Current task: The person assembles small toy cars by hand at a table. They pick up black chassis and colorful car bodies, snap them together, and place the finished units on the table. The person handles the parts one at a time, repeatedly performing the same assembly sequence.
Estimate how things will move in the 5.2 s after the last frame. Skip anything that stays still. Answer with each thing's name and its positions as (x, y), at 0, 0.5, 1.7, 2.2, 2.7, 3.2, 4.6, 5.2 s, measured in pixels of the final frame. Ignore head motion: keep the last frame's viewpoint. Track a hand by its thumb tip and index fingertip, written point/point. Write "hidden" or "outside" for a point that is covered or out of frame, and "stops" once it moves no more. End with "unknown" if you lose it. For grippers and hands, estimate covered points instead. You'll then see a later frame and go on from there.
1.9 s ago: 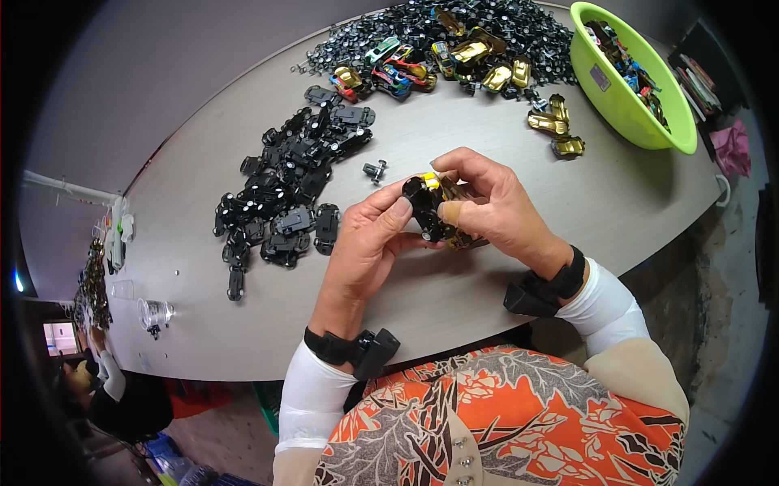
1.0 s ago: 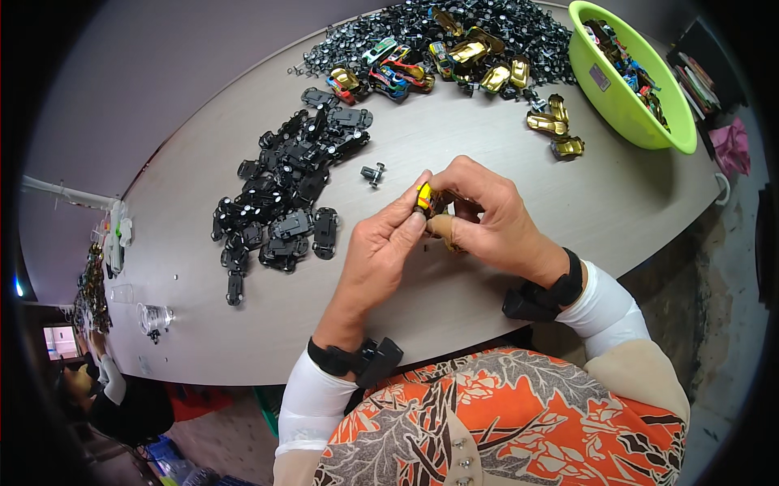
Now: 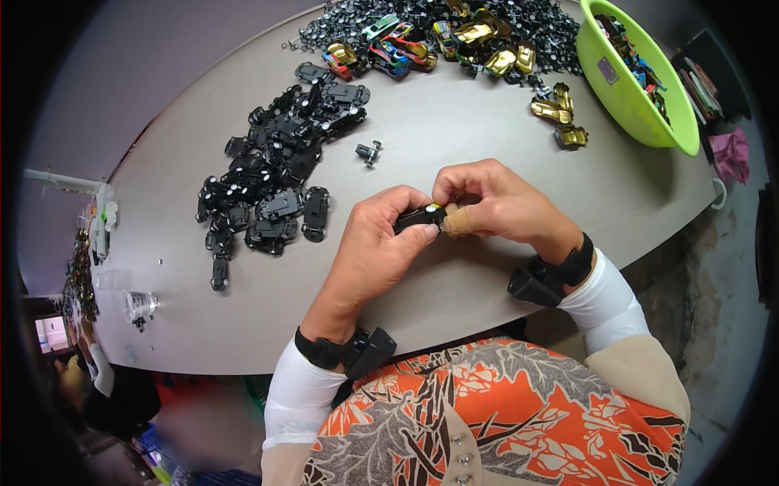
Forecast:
yellow and gold car body: (432, 208) (434, 208) (416, 175) (439, 202) (435, 210) (438, 207) hidden hidden
black car chassis: (416, 219) (411, 213) (412, 190) (420, 215) (418, 220) (418, 219) (416, 220) (422, 212)
left hand: (432, 231)/(431, 217) (429, 224)/(427, 209) (416, 197)/(419, 165) (447, 242)/(427, 186) (453, 239)/(427, 199) (449, 246)/(422, 196) (436, 234)/(434, 223) (439, 219)/(434, 208)
right hand: (446, 229)/(443, 218) (448, 218)/(440, 210) (459, 207)/(447, 202) (459, 203)/(451, 198) (444, 214)/(444, 210) (448, 214)/(445, 205) (445, 221)/(440, 218) (457, 197)/(450, 193)

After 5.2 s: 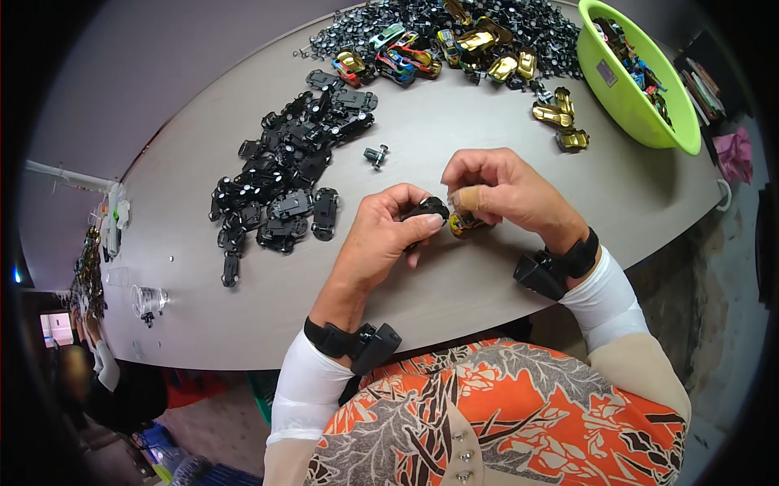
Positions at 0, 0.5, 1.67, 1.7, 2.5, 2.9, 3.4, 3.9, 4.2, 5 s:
black car chassis: (425, 213) (413, 237) hidden hidden hidden hidden hidden hidden hidden hidden
yellow patterned car body: (467, 222) hidden (455, 195) (456, 194) (431, 191) (444, 188) (449, 186) (449, 186) (443, 187) (438, 193)
black car chassis: (324, 213) (324, 213) (353, 189) (358, 186) (418, 191) (410, 195) (412, 191) (414, 192) (421, 195) (426, 199)
left hand: (441, 218)/(436, 208) (427, 246)/(423, 235) (342, 200)/(340, 183) (348, 195)/(348, 180) (426, 211)/(420, 178) (404, 194)/(404, 156) (404, 193)/(400, 152) (408, 198)/(404, 152) (417, 206)/(410, 160) (428, 213)/(424, 169)
right hand: (457, 197)/(451, 194) (437, 235)/(427, 233) (462, 200)/(451, 179) (462, 200)/(453, 177) (434, 211)/(431, 188) (448, 192)/(446, 157) (452, 197)/(454, 158) (452, 195)/(456, 160) (446, 205)/(451, 177) (444, 214)/(432, 186)

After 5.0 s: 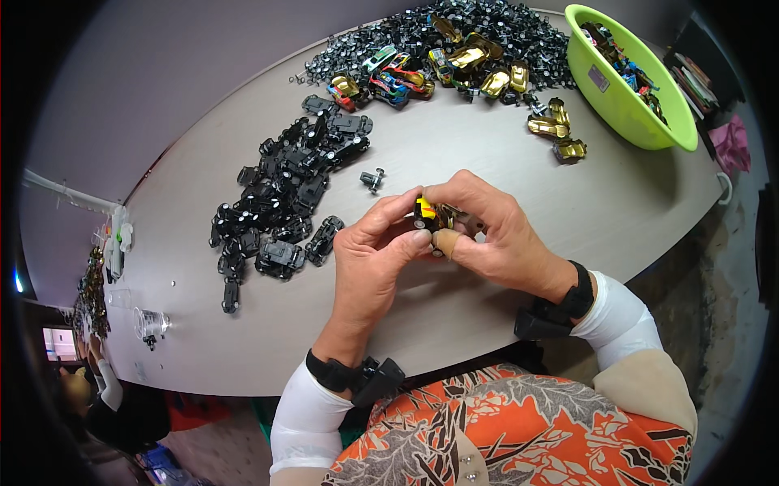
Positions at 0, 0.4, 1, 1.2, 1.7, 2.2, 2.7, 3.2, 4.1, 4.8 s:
yellow patterned car body: (435, 213) (437, 220) (436, 234) (434, 229) (422, 232) (433, 233) (430, 239) (429, 231) (438, 235) hidden
black car chassis: (424, 220) (430, 229) (427, 245) (435, 248) (413, 241) (421, 242) (423, 250) (418, 242) (433, 247) (378, 297)
left hand: (427, 234)/(420, 189) (429, 236)/(433, 195) (420, 228)/(436, 201) (429, 228)/(440, 203) (407, 221)/(435, 198) (437, 253)/(438, 239) (438, 261)/(437, 255) (439, 250)/(436, 242) (442, 255)/(444, 237) (383, 298)/(384, 279)
right hand: (443, 235)/(429, 206) (445, 236)/(438, 214) (447, 220)/(442, 196) (444, 235)/(444, 210) (466, 207)/(458, 198) (459, 244)/(455, 239) (447, 253)/(449, 250) (451, 244)/(438, 235) (459, 241)/(460, 241) (457, 226)/(444, 217)

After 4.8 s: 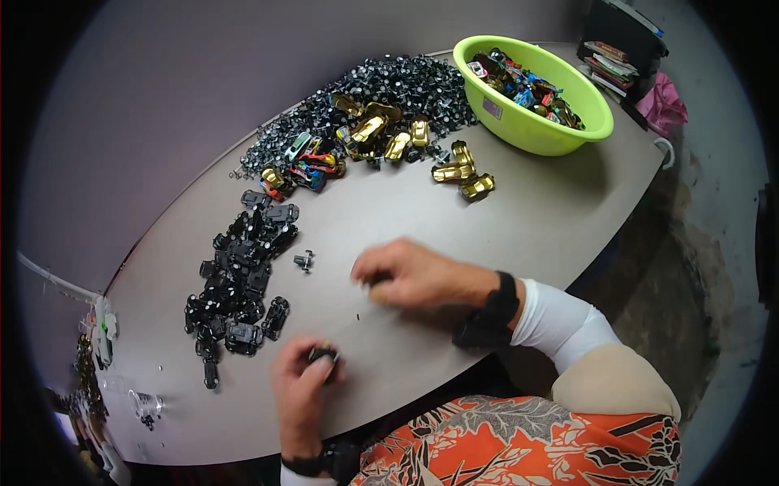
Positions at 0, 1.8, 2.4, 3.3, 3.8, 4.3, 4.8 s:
black car chassis: (276, 317) (337, 273) (339, 288) (333, 284) (328, 277) (337, 282) (348, 291)
green and gold car body: hidden (375, 283) (354, 262) (358, 271) (358, 262) (356, 265) (349, 279)
left hand: (325, 361)/(324, 345) (351, 274)/(344, 269) (350, 273)/(344, 265) (329, 283)/(323, 258) (321, 278)/(312, 250) (333, 284)/(324, 254) (350, 291)/(344, 261)
right hand: (376, 289)/(363, 283) (402, 254)/(387, 247) (355, 272)/(361, 263) (359, 272)/(353, 244) (362, 276)/(352, 232) (357, 274)/(355, 248) (361, 290)/(347, 270)

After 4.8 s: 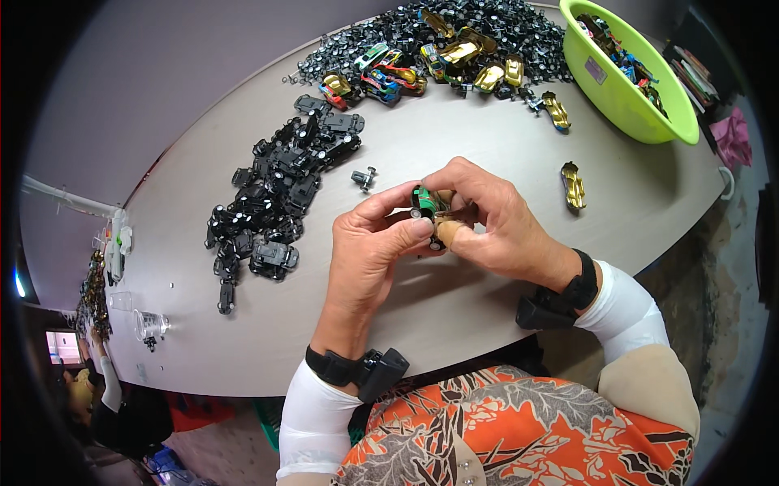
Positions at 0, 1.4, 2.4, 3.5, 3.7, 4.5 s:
black car chassis: (424, 220) (422, 240) (409, 242) (414, 250) (362, 322) hidden
green and gold car body: (428, 205) (433, 231) (420, 241) (419, 242) (365, 311) hidden
multicolored and gold car body: (572, 186) (572, 186) (572, 186) (572, 186) (572, 186) (516, 170)
left hand: (428, 221)/(423, 184) (436, 244)/(438, 235) (421, 232)/(416, 204) (427, 254)/(427, 246) (370, 319)/(370, 304) (260, 274)/(257, 248)
right hand: (441, 221)/(432, 195) (456, 235)/(452, 232) (457, 225)/(452, 220) (443, 246)/(434, 239) (447, 242)/(430, 238) (520, 167)/(510, 146)

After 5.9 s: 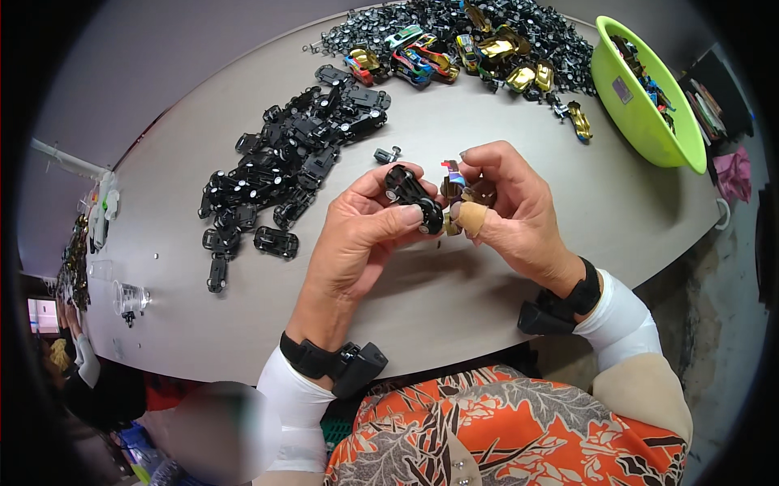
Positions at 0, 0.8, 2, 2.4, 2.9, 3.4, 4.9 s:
multicolored and gold car body: (453, 194) (444, 199) (446, 211) (453, 238) (436, 227) (432, 240) (436, 238)
black car chassis: (414, 199) (424, 214) (426, 223) (433, 252) (424, 241) (424, 251) (421, 250)
left hand: (419, 211)/(417, 170) (431, 228)/(430, 184) (436, 240)/(445, 207) (442, 243)/(454, 222) (439, 253)/(440, 235) (448, 264)/(444, 252) (436, 262)/(435, 249)
right hand: (455, 211)/(460, 166) (458, 224)/(447, 186) (462, 216)/(455, 195) (461, 246)/(462, 226) (465, 240)/(457, 238) (452, 255)/(449, 247) (453, 255)/(450, 249)

